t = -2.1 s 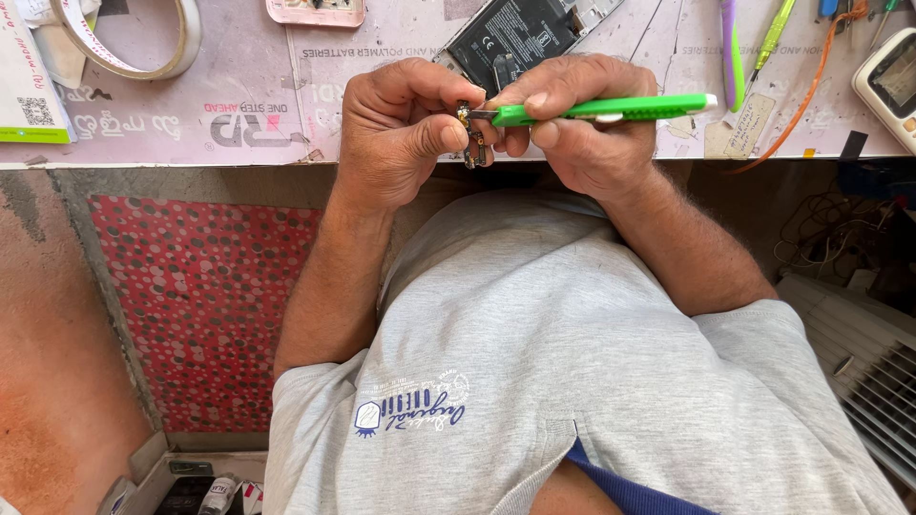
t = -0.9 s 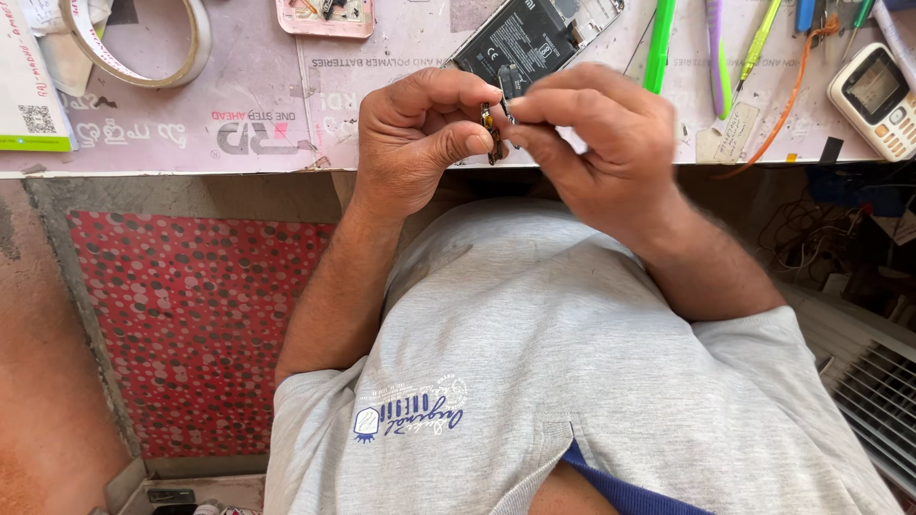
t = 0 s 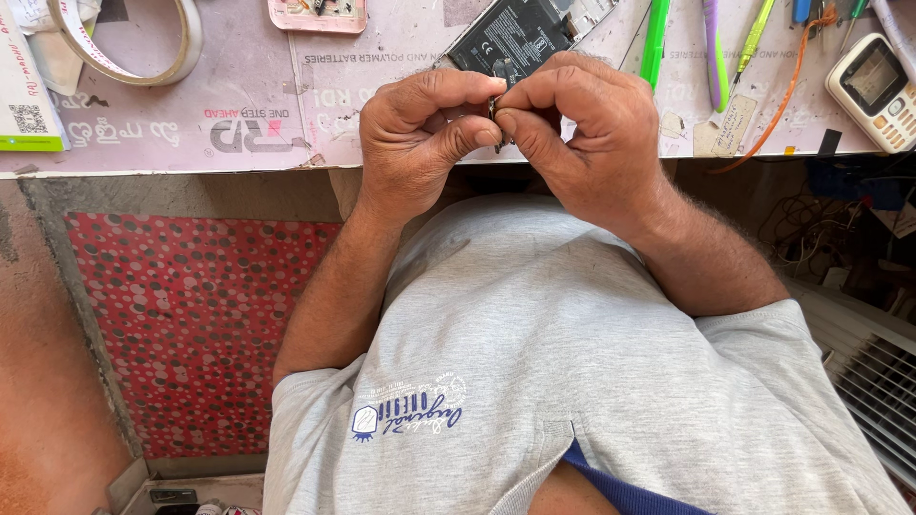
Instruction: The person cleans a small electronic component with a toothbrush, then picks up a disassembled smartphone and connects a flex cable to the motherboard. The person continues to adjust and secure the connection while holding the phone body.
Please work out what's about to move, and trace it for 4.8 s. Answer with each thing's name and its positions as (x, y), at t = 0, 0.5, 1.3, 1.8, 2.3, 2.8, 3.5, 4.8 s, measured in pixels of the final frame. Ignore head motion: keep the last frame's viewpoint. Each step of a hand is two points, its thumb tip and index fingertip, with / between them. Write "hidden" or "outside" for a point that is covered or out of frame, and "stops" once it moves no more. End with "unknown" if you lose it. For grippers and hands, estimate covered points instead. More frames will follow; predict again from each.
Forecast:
small circuit board: (495, 123) (496, 120) (466, 115) (461, 121) (462, 126) (459, 135) stops
green utility knife: (655, 31) (655, 31) (655, 31) (655, 31) (655, 31) (655, 31) (655, 31) (674, 17)
left hand: (491, 135)/(493, 87) (492, 132)/(493, 85) (445, 121)/(466, 76) (438, 125)/(460, 75) (440, 129)/(457, 83) (440, 143)/(457, 97) (441, 146)/(458, 101) (442, 137)/(463, 84)
right hand: (496, 114)/(512, 109) (495, 110)/(517, 109) (507, 147)/(521, 154) (524, 226)/(525, 217) (514, 217)/(514, 208) (506, 219)/(533, 212) (505, 225)/(513, 211) (673, 36)/outside

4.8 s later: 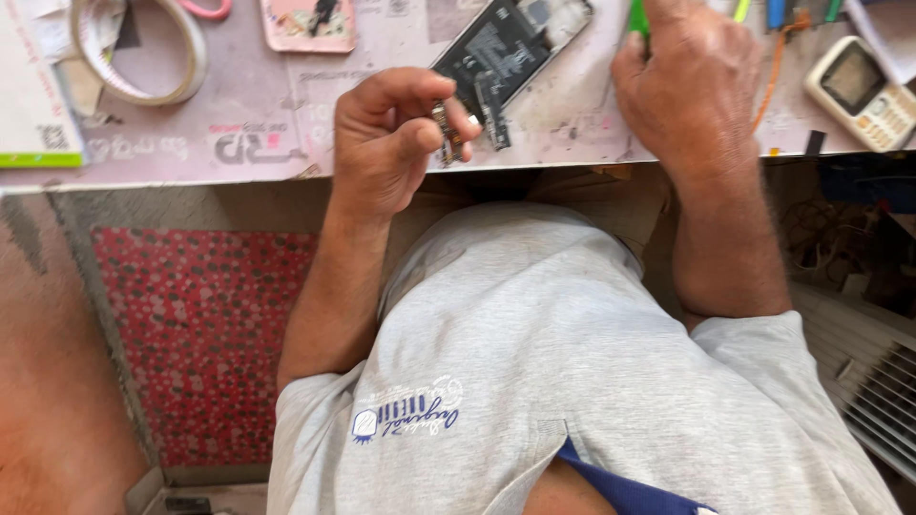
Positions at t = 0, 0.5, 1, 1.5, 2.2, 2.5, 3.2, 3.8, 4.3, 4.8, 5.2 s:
small circuit board: (445, 133) (449, 130) (459, 124) (459, 121) (463, 117) (470, 110) (476, 98) (460, 105) stops
green utility knife: (638, 17) (609, 56) (622, 37) stops
left hand: (426, 136)/(443, 88) (430, 134)/(445, 88) (441, 125)/(450, 84) (441, 128)/(452, 68) (450, 125)/(447, 87) (457, 119)/(455, 92) (456, 116)/(457, 95) (447, 116)/(453, 90) stops
right hand: (644, 36)/outside (629, 52)/(619, 38) (470, 220)/(452, 113) (554, 95)/(555, 80) (472, 158)/(495, 115) (483, 121)/(502, 112) (497, 109)/(507, 107) (472, 117)/(483, 106) stops

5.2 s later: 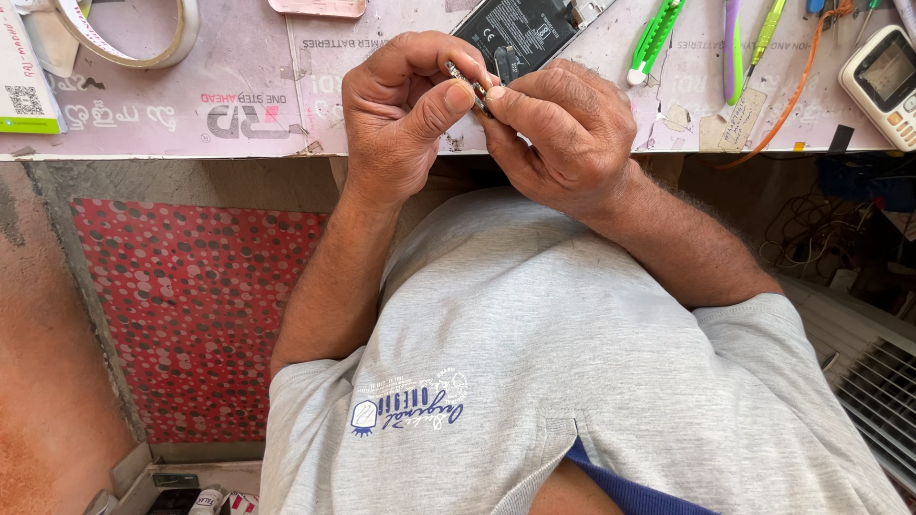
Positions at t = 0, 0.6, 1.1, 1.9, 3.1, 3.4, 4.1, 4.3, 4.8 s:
small circuit board: (469, 86) (473, 90) (477, 95) (476, 97) (477, 99) (476, 98) (475, 101) (479, 105) (488, 80)
left hand: (460, 96)/(467, 72) (467, 98)/(468, 66) (460, 96)/(469, 75) (460, 96)/(468, 80) (461, 95)/(469, 79) (460, 96)/(468, 80) (461, 97)/(466, 83) (461, 99)/(467, 85) (461, 66)/(458, 64)
right hand: (477, 102)/(492, 95) (477, 108)/(496, 103) (479, 105)/(496, 104) (478, 105)/(495, 104) (476, 104)/(494, 106) (473, 105)/(493, 105) (473, 108)/(494, 108) (473, 108)/(493, 108) (479, 85)/(498, 48)

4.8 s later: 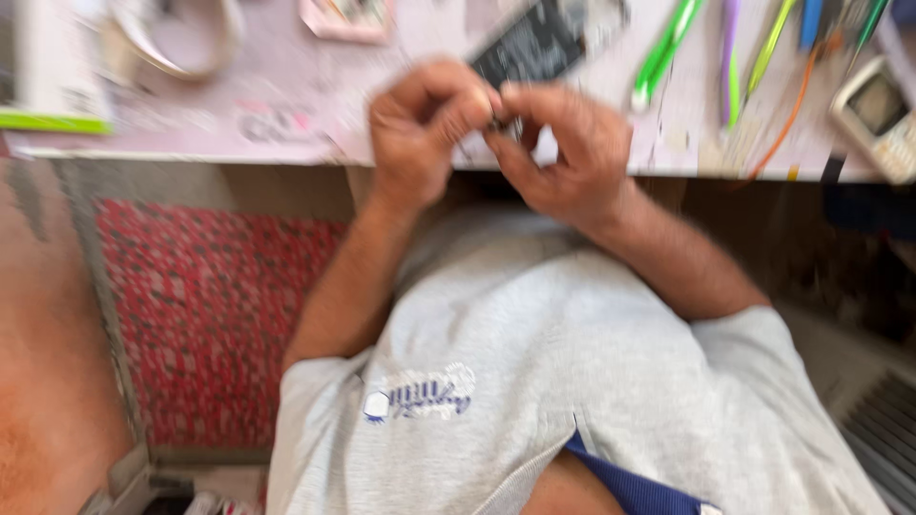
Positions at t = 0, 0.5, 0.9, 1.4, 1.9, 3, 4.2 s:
small circuit board: (501, 123) (475, 101) (478, 124) (478, 124) (483, 115) (478, 105) (489, 114)
green and purple toothbrush: (730, 36) (730, 36) (730, 36) (721, 32) (676, 87) (591, 155) (600, 120)
left hand: (478, 110)/(475, 108) (470, 112)/(477, 85) (465, 125)/(475, 102) (463, 134)/(471, 101) (467, 125)/(474, 92) (470, 122)/(475, 92) (477, 126)/(481, 94)
right hand: (493, 127)/(511, 96) (504, 118)/(514, 106) (498, 140)/(504, 121) (742, 44)/(762, 35) (708, 96)/(703, 85) (589, 165)/(591, 141) (592, 133)/(598, 110)

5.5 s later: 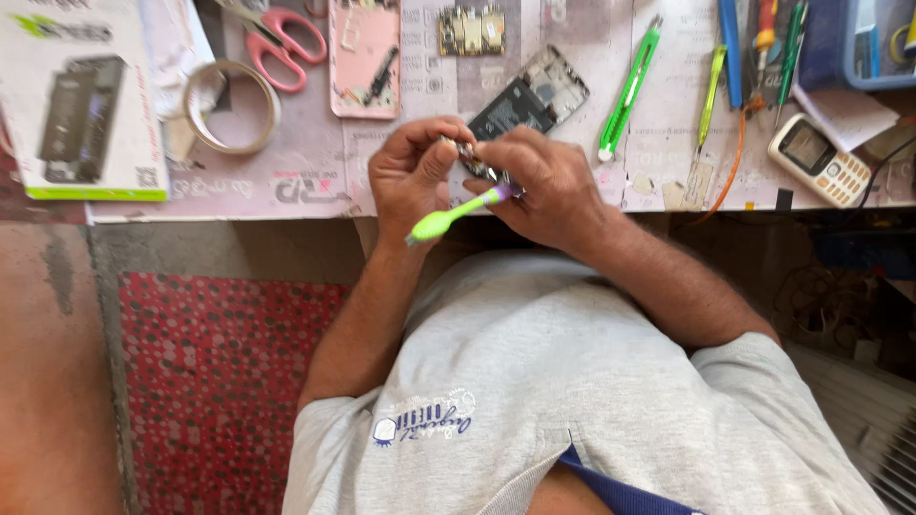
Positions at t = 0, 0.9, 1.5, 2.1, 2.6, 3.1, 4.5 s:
green and purple toothbrush: (501, 192) (532, 158) (562, 172) (555, 163) (558, 167) (550, 166) (631, 119)
left hand: (449, 148)/(449, 129) (457, 166)/(459, 141) (452, 161)/(454, 136) (449, 163)/(450, 140) (455, 168)/(455, 153) stops
right hand: (469, 183)/(482, 152) (534, 172)/(534, 139) (549, 178)/(550, 147) (544, 173)/(550, 146) (548, 173)/(550, 144) (542, 176)/(544, 144) (617, 135)/(627, 107)

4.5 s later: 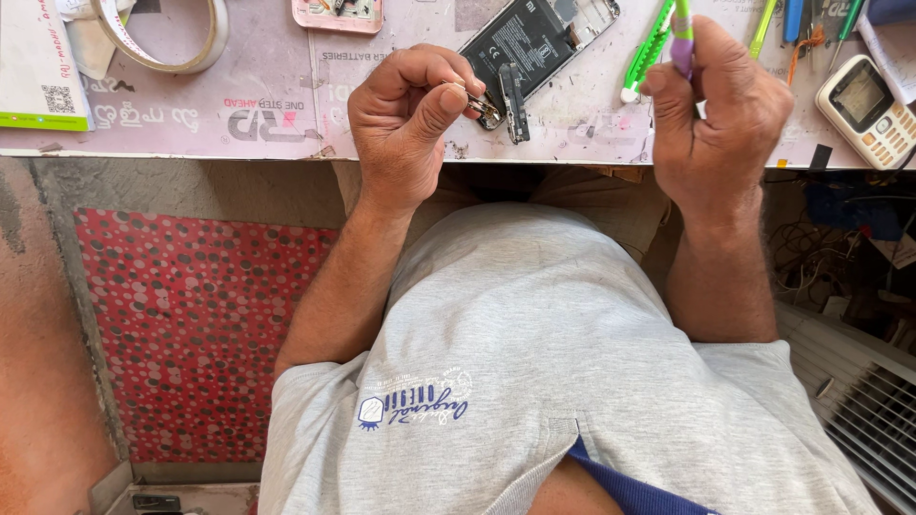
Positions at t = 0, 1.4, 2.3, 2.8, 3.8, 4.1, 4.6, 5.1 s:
small circuit board: (479, 106) (478, 109) (502, 117) (499, 111) (557, 80) (562, 77) (561, 103) (555, 94)
left hand: (452, 101)/(454, 85) (450, 104)/(452, 88) (481, 118)/(476, 106) (497, 126)/(490, 116) (460, 99)/(454, 85) (472, 90)/(459, 70) (509, 156)/(484, 88) (513, 161)/(481, 89)
right hand: (659, 67)/(675, 29) (647, 46)/(655, 29) (513, 98)/(520, 78) (491, 127)/(508, 108) (551, 86)/(579, 90) (559, 85)/(581, 90) (556, 115)/(583, 118) (552, 99)/(579, 111)

